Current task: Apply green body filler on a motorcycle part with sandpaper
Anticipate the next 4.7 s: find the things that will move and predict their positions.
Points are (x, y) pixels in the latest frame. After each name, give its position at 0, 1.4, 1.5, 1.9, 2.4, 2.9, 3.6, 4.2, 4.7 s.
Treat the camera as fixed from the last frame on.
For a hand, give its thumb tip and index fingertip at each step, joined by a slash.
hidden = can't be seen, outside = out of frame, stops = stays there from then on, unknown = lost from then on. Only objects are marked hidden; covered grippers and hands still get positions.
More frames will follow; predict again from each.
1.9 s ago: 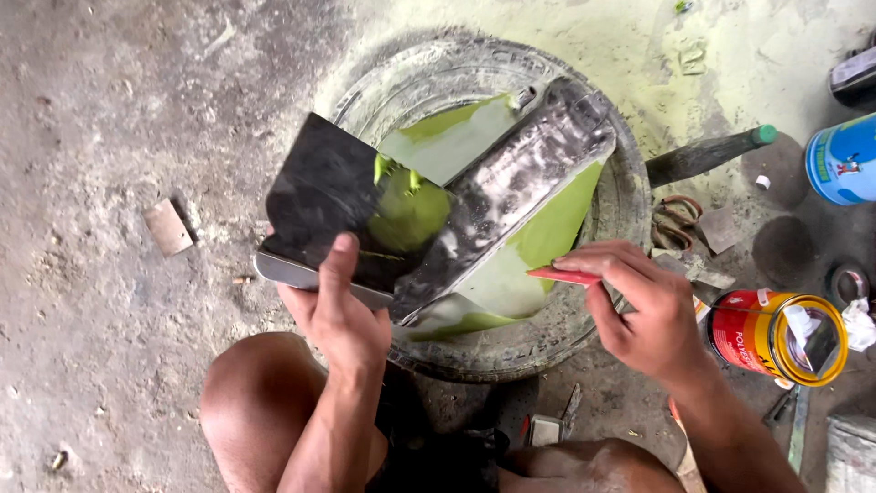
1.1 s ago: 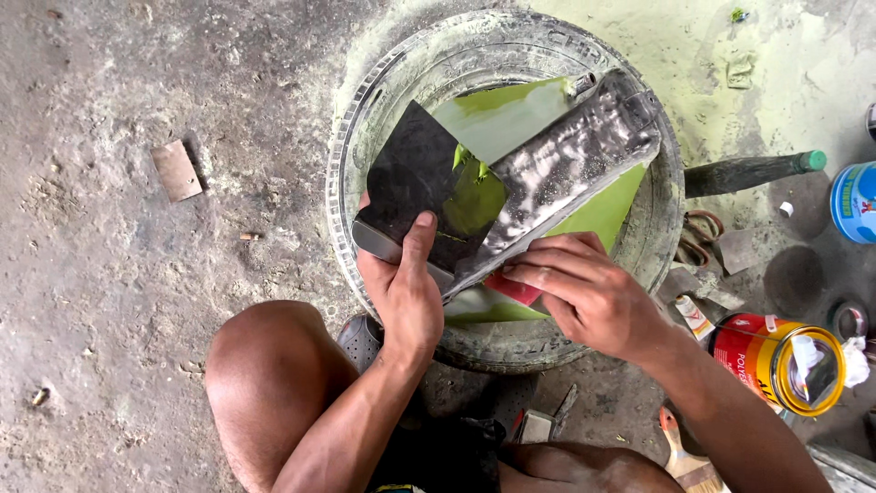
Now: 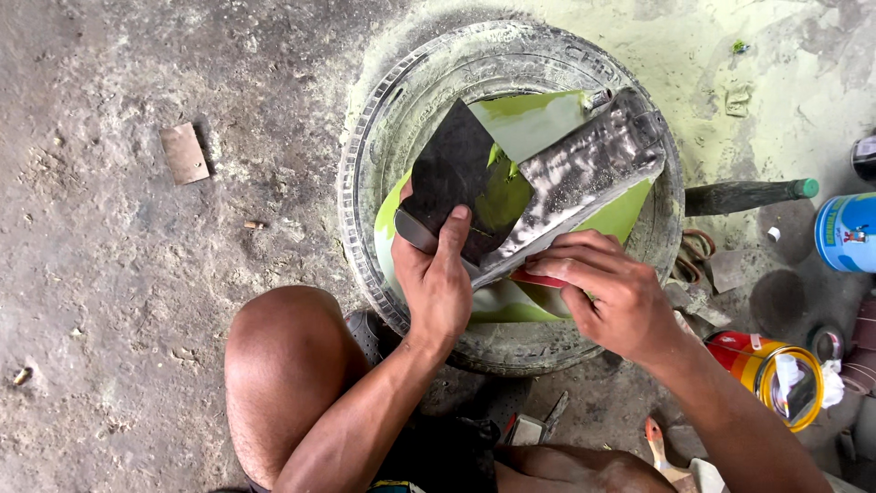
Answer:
wide metal putty scraper: (463, 185) (456, 184) (455, 183) (456, 182) (451, 182) (444, 183) (444, 186) (450, 203) (424, 211)
red plastic spreader: (541, 279) (569, 289) (585, 306) (538, 282) (606, 327) (590, 294) (565, 245) (552, 208) (571, 193)
left hand: (463, 197)/(463, 193) (453, 208)/(431, 173) (450, 208)/(428, 169) (453, 208)/(430, 169) (446, 208)/(416, 166) (442, 202)/(424, 179) (441, 200)/(437, 194) (438, 230)/(416, 192) (412, 244)/(407, 193)
right hand: (562, 271)/(532, 274) (559, 324)/(538, 312) (568, 332)/(559, 325) (553, 292)/(531, 270) (589, 348)/(584, 341) (521, 244)/(509, 245) (553, 250)/(544, 263) (566, 258)/(556, 251) (589, 194)/(566, 186)

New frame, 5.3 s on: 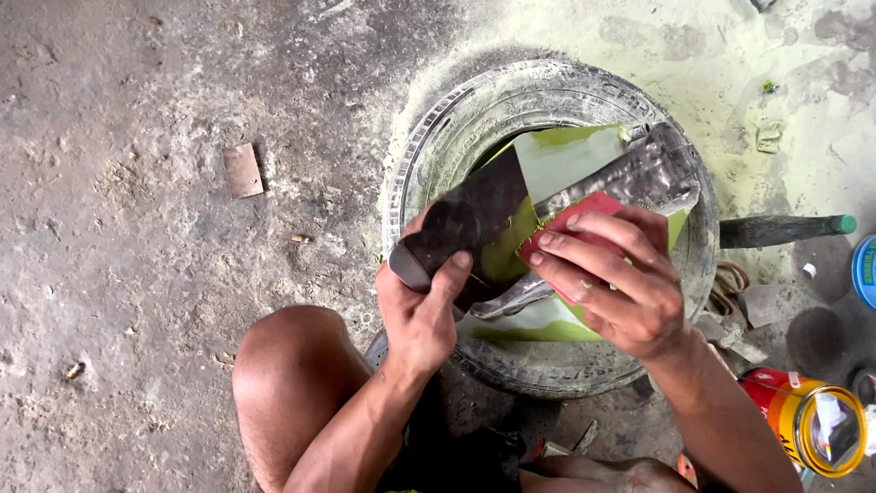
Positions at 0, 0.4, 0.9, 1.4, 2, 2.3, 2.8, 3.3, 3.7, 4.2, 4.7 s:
wide metal putty scraper: (468, 233) (444, 193) (442, 211) (414, 138) (421, 153) (425, 158) (434, 170) (432, 168) (429, 162) (428, 139) (422, 150)
red plastic spreader: (575, 244) (702, 275) (715, 338) (732, 343) (575, 185) (556, 163) (528, 197) (556, 158) (522, 208) (673, 223) (651, 165)
green and grey motorcycle fuel tank: (568, 222) (568, 222) (607, 230) (602, 212) (587, 206) (585, 215) (593, 220) (587, 226) (585, 220) (589, 214) (579, 222)
left hand: (462, 254)/(452, 208) (419, 219)/(410, 217) (429, 249)/(427, 218) (412, 164)/(386, 139) (414, 170)/(412, 167) (411, 183)/(415, 180) (421, 221)/(431, 218) (425, 214)/(433, 210) (415, 190)/(423, 199) (415, 163)/(425, 160) (418, 176)/(423, 171)
right hand: (535, 264)/(533, 257) (719, 270)/(703, 270) (732, 335)/(727, 324) (753, 340)/(757, 332) (586, 192)/(581, 174) (594, 172)/(551, 149) (550, 206)/(529, 188) (575, 173)/(558, 157) (547, 221)/(518, 198) (678, 221)/(665, 214) (657, 163)/(648, 157)

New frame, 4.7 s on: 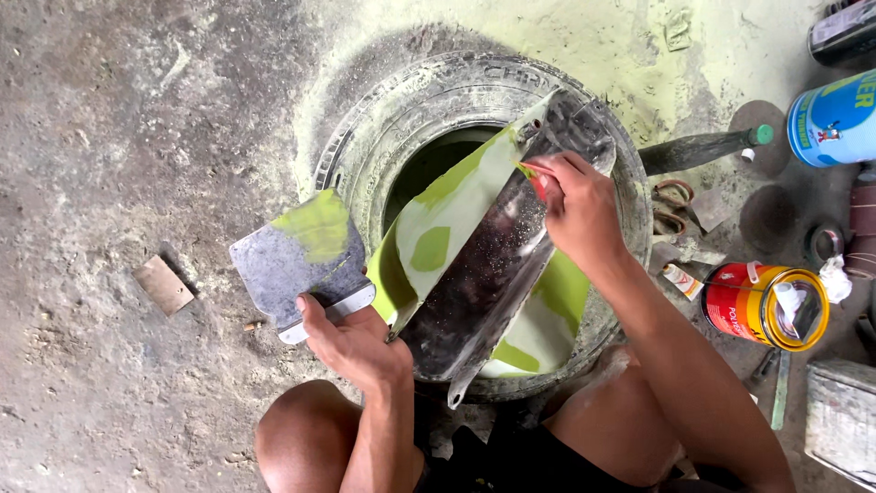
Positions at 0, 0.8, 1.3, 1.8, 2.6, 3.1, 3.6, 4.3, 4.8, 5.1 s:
wide metal putty scraper: (301, 264) (318, 262) (316, 261) (307, 263) (318, 261) (321, 261) (320, 257) (322, 252) (271, 312) (518, 389)
red plastic spreader: (539, 178) (498, 164) (544, 213) (516, 236) (497, 157) (499, 207) (485, 161) (501, 158) (581, 315) outside
green and grey motorcycle fuel tank: (493, 249) (483, 251) (477, 249) (477, 249) (477, 253) (480, 255) (486, 256) (491, 259) (500, 307) (550, 387)
left hand: (305, 304)/(315, 277) (325, 306)/(331, 294) (318, 301)/(326, 292) (309, 300)/(316, 281) (318, 305)/(325, 285) (320, 307)/(326, 290) (324, 299)/(330, 286) (327, 296)/(332, 283) (269, 363)/(270, 322) (494, 463)/(490, 385)
right hand: (544, 174)/(534, 170) (523, 172)/(502, 163) (545, 186)/(536, 191) (505, 214)/(497, 219) (516, 169)/(498, 163) (528, 215)/(500, 206) (506, 189)/(487, 175) (515, 172)/(503, 167) (619, 307)/(604, 287) outside

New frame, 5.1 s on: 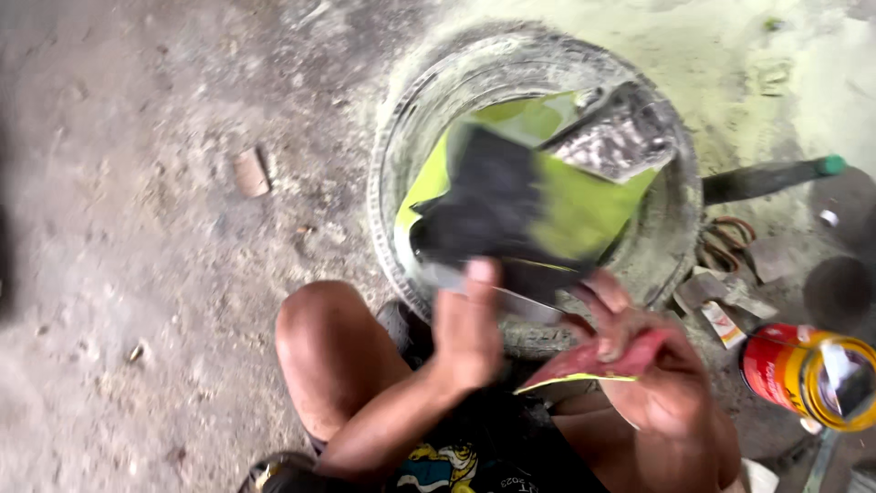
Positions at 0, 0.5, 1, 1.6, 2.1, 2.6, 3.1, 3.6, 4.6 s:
wide metal putty scraper: (517, 222) (706, 271) (758, 310) (569, 305) (450, 265) (480, 278) (528, 269) (409, 149) (509, 160)
red plastic spreader: (591, 363) (694, 358) (746, 370) (589, 371) (508, 312) (717, 220) (706, 211) (500, 141) (477, 341)
green and grey motorcycle fuel tank: (554, 171) (554, 171) (545, 199) (542, 190) stops
left hand: (480, 263)/(495, 229) (543, 364)/(537, 333) (450, 313)/(461, 274) (484, 424)/(493, 333) (416, 342)/(402, 302) (483, 304)/(460, 282) (527, 285)/(472, 246) (394, 164)/(407, 123) (472, 138)/(492, 151)
right hand: (623, 370)/(612, 360) (728, 362)/(744, 334) (812, 377)/(802, 379) (617, 371)/(606, 349) (529, 295)/(505, 287) (765, 243)/(697, 237) (698, 244)/(684, 215) (501, 163)/(472, 140) (483, 345)/(492, 331)

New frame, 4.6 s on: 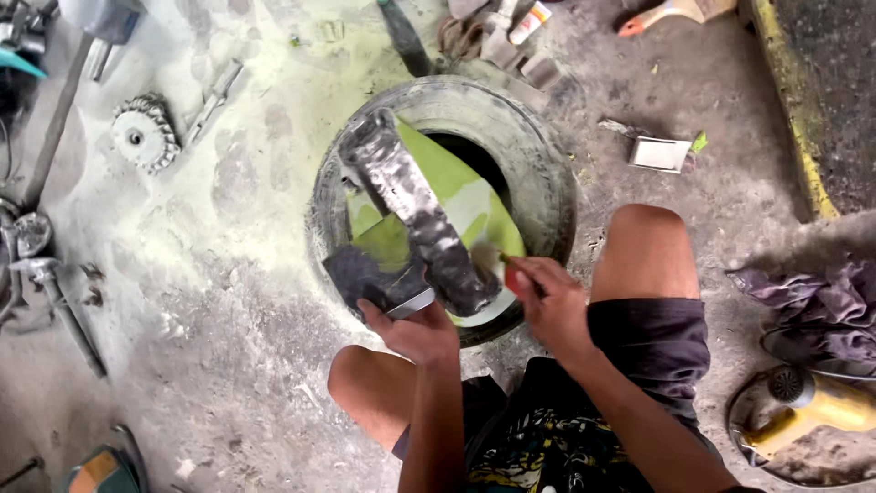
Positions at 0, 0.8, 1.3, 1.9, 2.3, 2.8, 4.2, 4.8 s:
wide metal putty scraper: (379, 268) (414, 225) (413, 240) (422, 280) (406, 286) (417, 283) (419, 294) (410, 296)
red plastic spreader: (520, 277) (477, 257) (524, 286) (478, 261) (523, 268) (487, 275) (500, 264) (497, 289)
left hand: (365, 299)/(375, 280) (409, 250)/(417, 227) (422, 269)/(397, 254) (417, 304)/(418, 276) (401, 314)/(393, 280) (402, 309)/(399, 270) (408, 315)/(393, 280) (400, 316)/(406, 271)
right hand: (521, 272)/(512, 264) (490, 267)/(467, 259) (527, 285)/(518, 280) (489, 271)/(475, 260) (524, 275)/(515, 269) (495, 289)/(481, 275) (505, 271)/(494, 261) (504, 287)/(490, 284)

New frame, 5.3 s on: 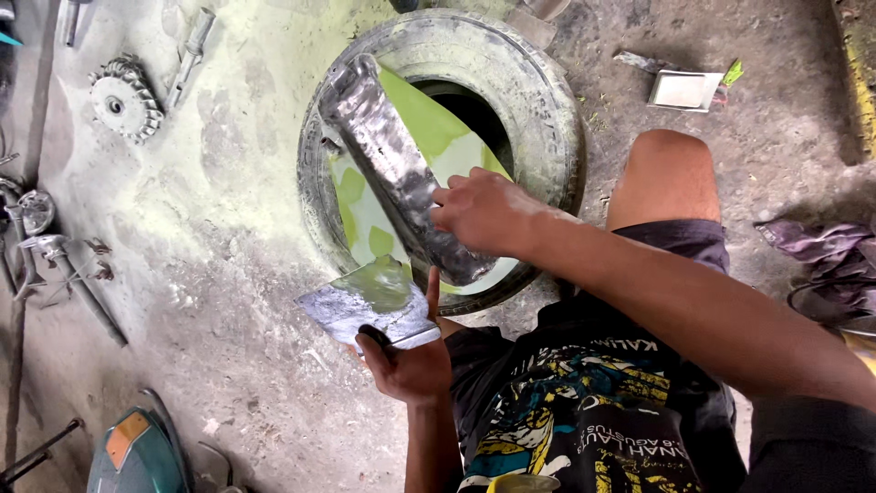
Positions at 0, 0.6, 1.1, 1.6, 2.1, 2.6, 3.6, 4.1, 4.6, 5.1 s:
wide metal putty scraper: (372, 307) (382, 287) (401, 268) (408, 267) (399, 285) (411, 278) (390, 273) (440, 331) (469, 340) (456, 334)
red plastic spreader: (505, 246) (521, 230) (486, 224) (478, 242) (502, 239) (486, 253) (514, 286) (526, 315) (545, 281) (546, 296)
left hand: (352, 328)/(344, 306) (369, 307)/(359, 291) (388, 291)/(380, 266) (394, 294)/(400, 249) (388, 303)/(390, 256) (397, 300)/(400, 252) (383, 296)/(373, 265) (422, 349)/(428, 290) (448, 354)/(439, 330) (443, 358)/(428, 336)
right hand: (443, 217)/(449, 223) (520, 227)/(503, 224) (493, 231)/(484, 222) (493, 256)/(474, 253) (510, 244)/(498, 232) (500, 255)/(480, 245) (518, 280)/(501, 276) (532, 334)/(526, 329) (571, 299)/(531, 282) (548, 331)/(513, 312)

